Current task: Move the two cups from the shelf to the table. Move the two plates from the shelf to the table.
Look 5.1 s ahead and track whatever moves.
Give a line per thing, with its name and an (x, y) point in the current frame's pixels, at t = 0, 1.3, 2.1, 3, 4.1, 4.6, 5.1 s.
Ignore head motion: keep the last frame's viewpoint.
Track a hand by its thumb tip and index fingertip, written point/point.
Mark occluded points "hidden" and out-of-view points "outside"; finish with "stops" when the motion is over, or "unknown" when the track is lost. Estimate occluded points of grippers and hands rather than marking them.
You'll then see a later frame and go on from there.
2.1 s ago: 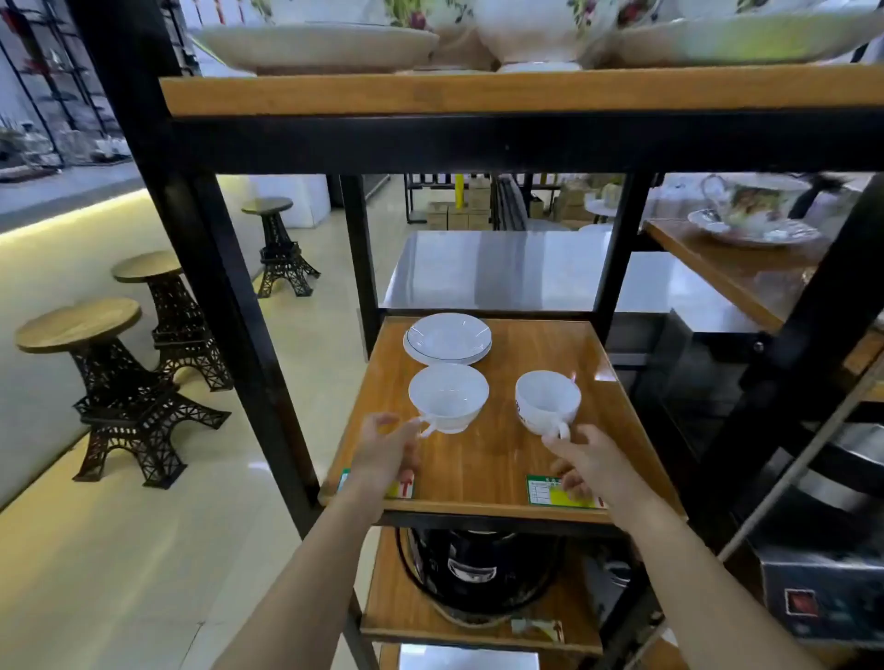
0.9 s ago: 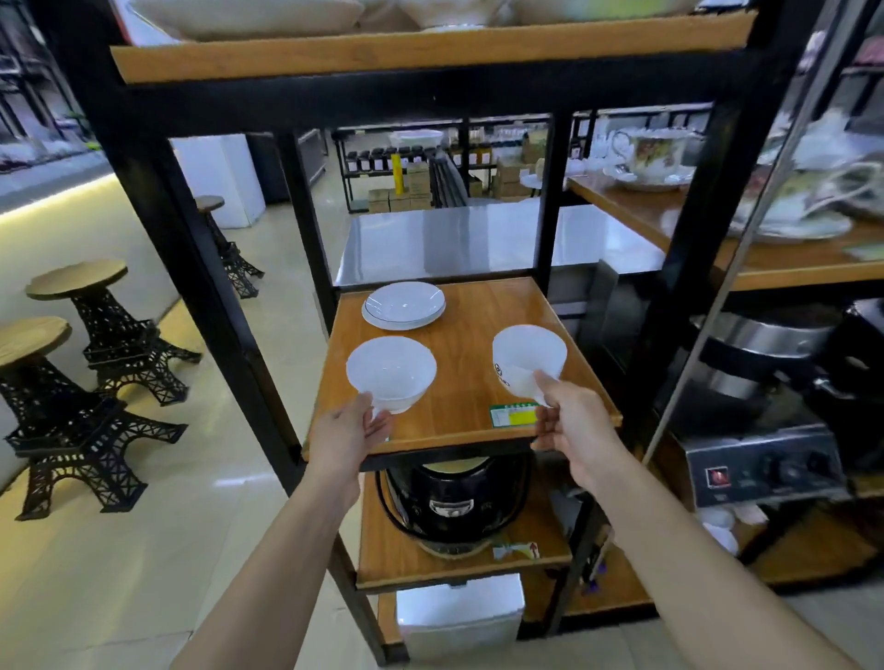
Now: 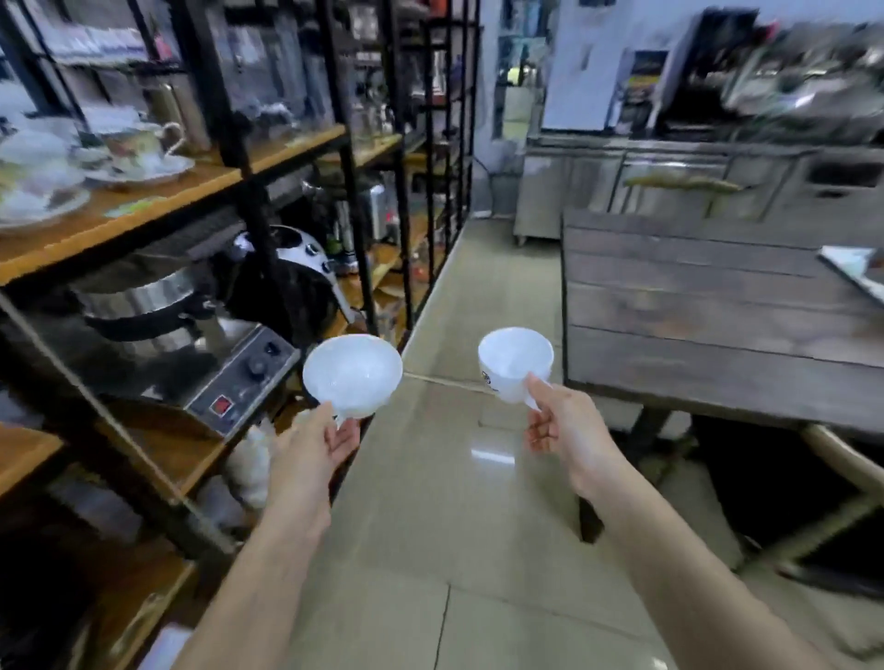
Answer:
wide white teacup: (352, 374) (659, 305) (651, 297) stops
small white cup: (514, 363) (749, 309) (733, 311) stops
left hand: (334, 414)/(347, 410) (653, 306)/(663, 313) (658, 310)/(663, 319) (538, 292)/(491, 286) outside outside outside
right hand: (521, 378)/(521, 401) (765, 306)/(769, 318) (743, 322)/(737, 332) (574, 288)/(566, 250) outside outside outside

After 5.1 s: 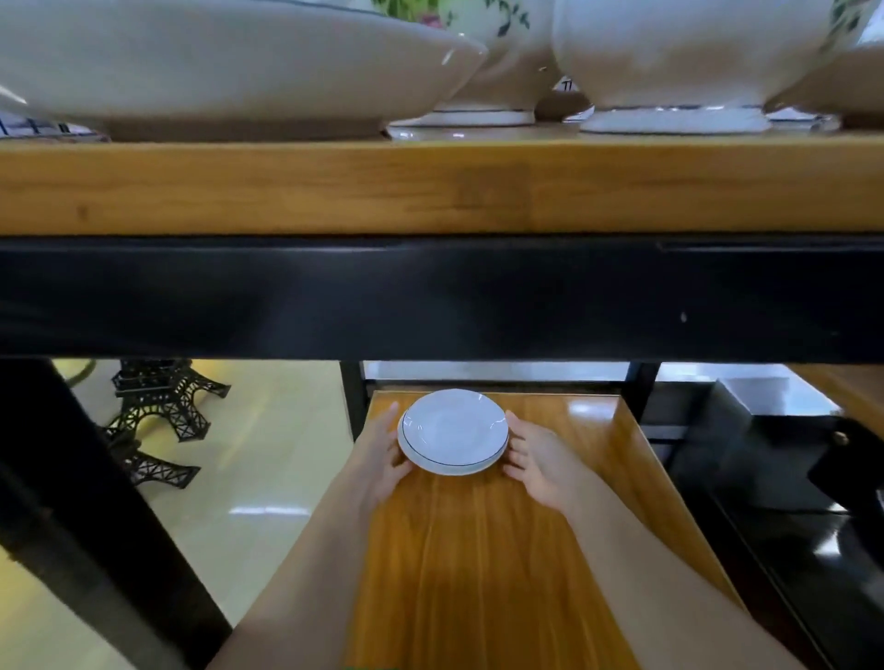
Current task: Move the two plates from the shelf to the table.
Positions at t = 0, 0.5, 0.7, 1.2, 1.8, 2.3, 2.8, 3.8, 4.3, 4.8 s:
white saucer with dark rim: (453, 426) (468, 461) (479, 486) outside hidden hidden hidden hidden hidden hidden
plain white saucer: (453, 456) (468, 501) (479, 541) outside hidden hidden hidden hidden hidden hidden
left hand: (402, 404)/(395, 416) (431, 475)/(418, 461) (438, 510)/(417, 483) outside unknown
right hand: (499, 419)/(509, 427) (516, 465)/(516, 455) (530, 485)/(533, 468) outside unknown

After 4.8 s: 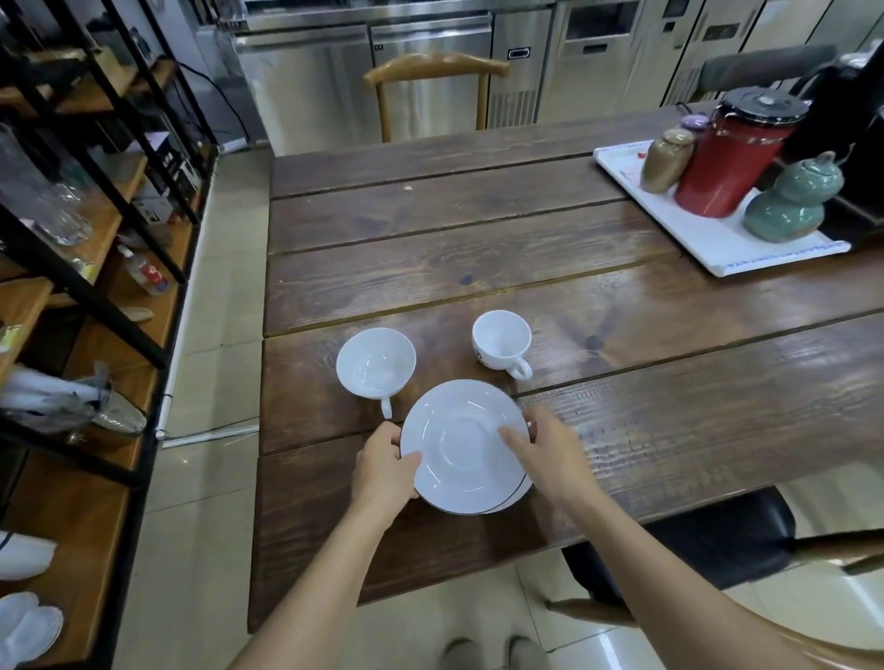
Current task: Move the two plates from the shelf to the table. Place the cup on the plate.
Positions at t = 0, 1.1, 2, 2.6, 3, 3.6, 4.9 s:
wide white teacup: (376, 363) (376, 363) (376, 363) (376, 363) (376, 363) (376, 363) (450, 391)
small white cup: (501, 341) (501, 341) (503, 338) (613, 353) (621, 376) stops
white saucer with dark rim: (464, 445) (610, 397) stops
left hand: (413, 450)/(412, 446) (565, 400)/(548, 391) (485, 330)/(488, 324) (590, 348)/(606, 337) (596, 370)/(613, 360) (515, 312)/(521, 318) (417, 366)/(413, 382)
right hand: (505, 422)/(516, 421) (649, 390)/(643, 392) (514, 304)/(493, 329) (626, 331)/(620, 346) (636, 354)/(632, 374) (621, 318)/(626, 325) (458, 351)/(468, 376)

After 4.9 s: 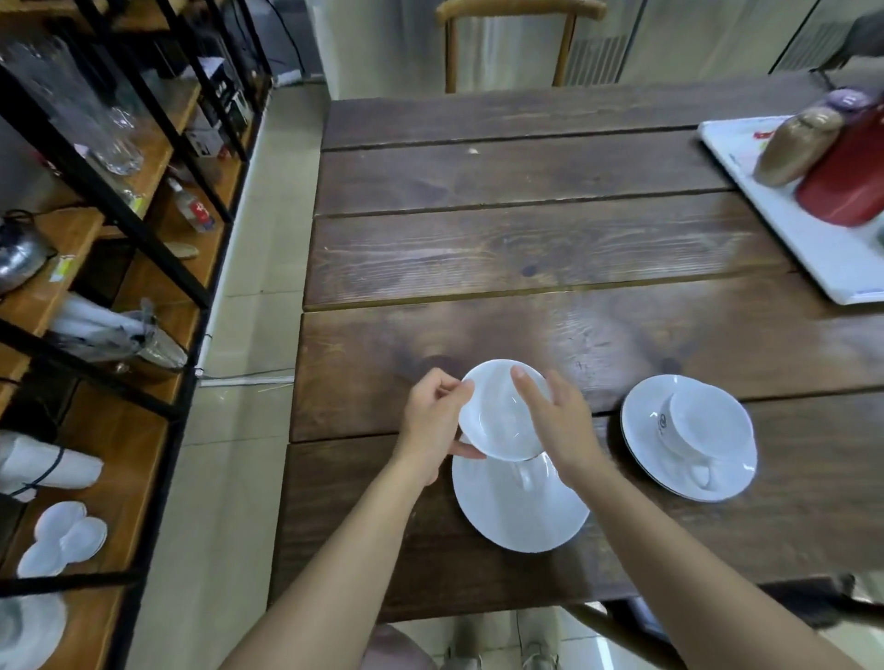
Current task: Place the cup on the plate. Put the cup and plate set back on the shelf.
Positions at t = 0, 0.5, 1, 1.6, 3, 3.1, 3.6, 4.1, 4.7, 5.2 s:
wide white teacup: (503, 410) (526, 466) (525, 464) (528, 465) hidden hidden hidden hidden hidden hidden
left hand: (469, 379)/(463, 397) (494, 430)/(489, 447) (484, 433)/(440, 411) (495, 461)/(474, 457) unknown
right hand: (518, 367)/(526, 398) (546, 418)/(548, 450) (565, 427)/(573, 465) (565, 469)/(558, 465) unknown

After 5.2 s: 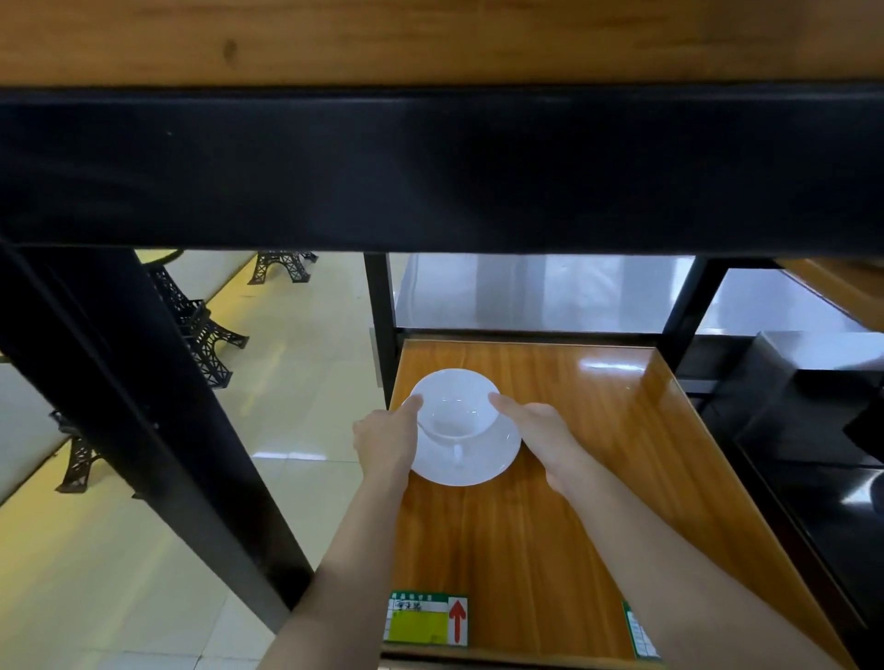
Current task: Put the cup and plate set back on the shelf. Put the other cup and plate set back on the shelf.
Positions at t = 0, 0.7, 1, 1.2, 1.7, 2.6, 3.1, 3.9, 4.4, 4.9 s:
left hand: (414, 392)/(401, 416) (596, 496)/(550, 432) outside unknown
right hand: (490, 394)/(494, 418) (631, 564)/(674, 451) outside unknown

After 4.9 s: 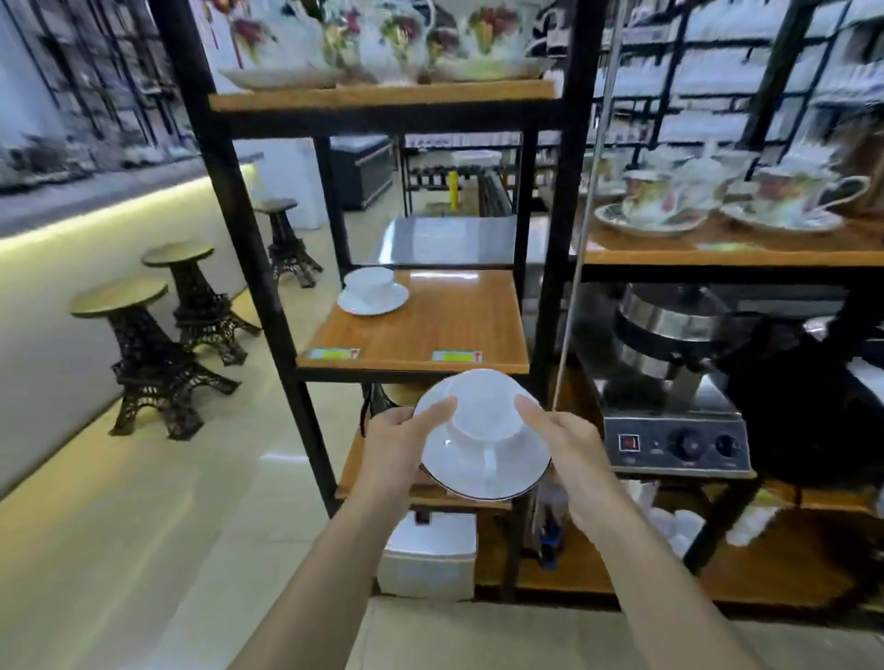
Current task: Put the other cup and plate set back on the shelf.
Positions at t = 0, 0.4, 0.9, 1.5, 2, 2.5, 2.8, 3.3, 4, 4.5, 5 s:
small white cup: (486, 407) (453, 312) (454, 278) (461, 277) (464, 283) (460, 275) stops
white saucer with dark rim: (483, 442) (452, 337) (452, 293) (458, 291) (462, 296) (459, 288) (459, 287) (451, 285) stops
left hand: (462, 397)/(454, 416) (433, 299)/(428, 318) (436, 269)/(432, 283) (447, 272)/(434, 282) (448, 273)/(440, 289) (440, 262)/(443, 273) (446, 261)/(448, 272) (423, 240)/(421, 244) (342, 255)/(354, 276) (337, 279)/(347, 290) (345, 300)/(349, 295)
right hand: (516, 395)/(523, 414) (472, 302)/(476, 324) (472, 270)/(475, 285) (474, 270)/(484, 298) (480, 275)/(482, 299) (483, 261)/(479, 273) (481, 267)/(480, 276) (459, 250)/(471, 250) (393, 261)/(390, 276) (401, 290)/(412, 294) (401, 300)/(408, 298)

